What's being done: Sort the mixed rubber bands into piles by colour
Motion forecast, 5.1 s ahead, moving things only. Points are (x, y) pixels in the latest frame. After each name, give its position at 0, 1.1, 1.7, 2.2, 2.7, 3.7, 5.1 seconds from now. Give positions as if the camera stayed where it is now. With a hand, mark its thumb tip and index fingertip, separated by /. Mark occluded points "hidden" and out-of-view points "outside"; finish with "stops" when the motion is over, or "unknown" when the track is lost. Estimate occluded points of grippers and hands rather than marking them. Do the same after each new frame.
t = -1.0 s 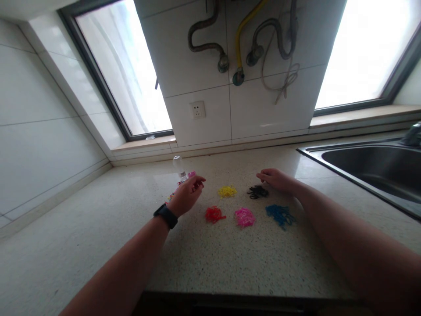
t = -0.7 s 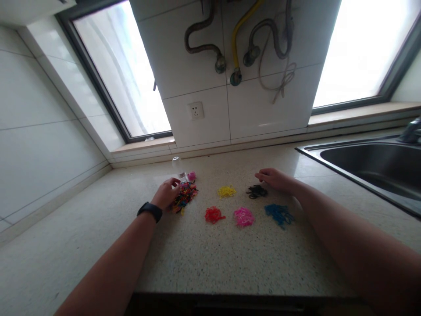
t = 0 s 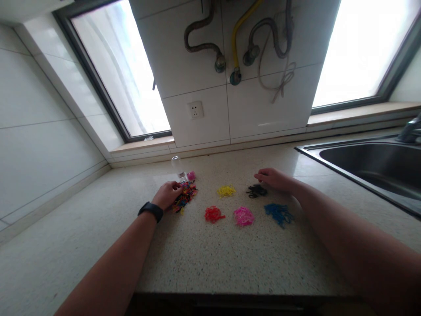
left hand: (185, 188)/(183, 189) (181, 183)/(181, 186) (188, 176)/(189, 182) (214, 182)/(213, 188) (221, 187)/(222, 191) (224, 189)/(225, 187) (213, 199)/(221, 197)

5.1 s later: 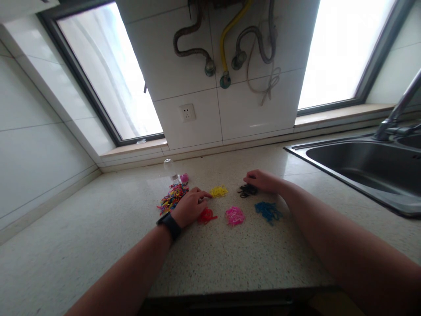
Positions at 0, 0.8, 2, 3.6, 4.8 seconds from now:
left hand: (206, 200)/(213, 197) (210, 207)/(216, 208) (218, 217)/(221, 217) stops
right hand: (244, 180)/(250, 185) (243, 175)/(243, 177) unknown

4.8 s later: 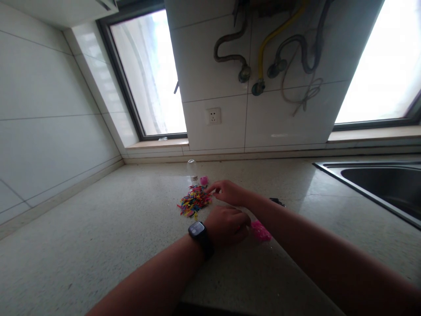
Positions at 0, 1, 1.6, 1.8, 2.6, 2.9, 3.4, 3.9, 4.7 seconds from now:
blue rubber band: hidden (251, 193) (269, 190) (271, 189) (279, 186) (286, 183) hidden hidden hidden
left hand: (244, 227)/(247, 227) (234, 216)/(242, 218) (231, 214)/(238, 217) (231, 213)/(237, 217) (231, 214)/(236, 218) (231, 214)/(237, 218) (231, 215)/(236, 219) (232, 215)/(237, 219) (220, 199)/(226, 200)
right hand: (214, 195)/(205, 194) (253, 195)/(252, 193) (273, 193)/(270, 191) (276, 191)/(271, 189) (282, 186)/(283, 184) (291, 183)/(287, 180) (313, 235)/(305, 226) (295, 215)/(302, 214) (286, 184)/(296, 194)

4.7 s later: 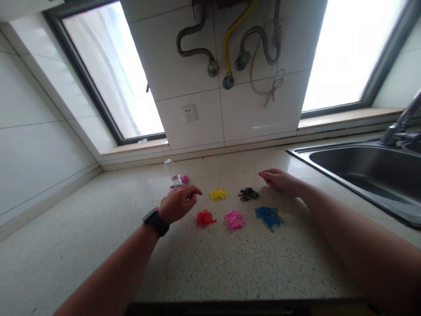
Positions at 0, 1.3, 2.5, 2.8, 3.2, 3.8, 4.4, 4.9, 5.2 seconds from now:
left hand: (194, 195)/(201, 196) (181, 194)/(182, 194) (198, 193)/(196, 196) (199, 195)/(196, 196) (200, 194)/(196, 197) (201, 192)/(201, 188) (200, 190)/(201, 184) (200, 194)/(201, 186) (200, 196)/(203, 187)
right hand: (257, 173)/(266, 181) (256, 174)/(264, 181) (256, 175)/(262, 184) stops

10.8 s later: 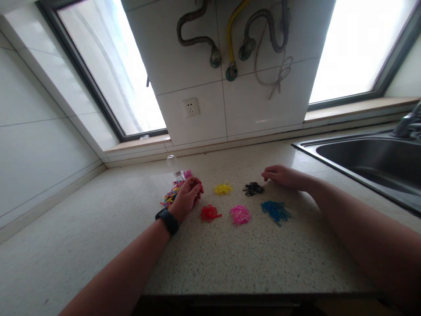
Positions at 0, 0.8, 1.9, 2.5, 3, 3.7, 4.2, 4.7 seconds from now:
red rubber band: (200, 185) (200, 185) (215, 212) hidden hidden hidden hidden hidden
left hand: (202, 186)/(200, 185) (200, 185)/(201, 184) (213, 212)/(216, 211) (168, 177)/(167, 176) (169, 179)/(170, 180) stops
right hand: (260, 175)/(265, 182) (260, 175)/(265, 183) (260, 175)/(265, 183) (261, 175)/(266, 183) (256, 179)/(259, 182) (193, 196)/(195, 192) (195, 194)/(195, 192) (196, 194)/(197, 193)

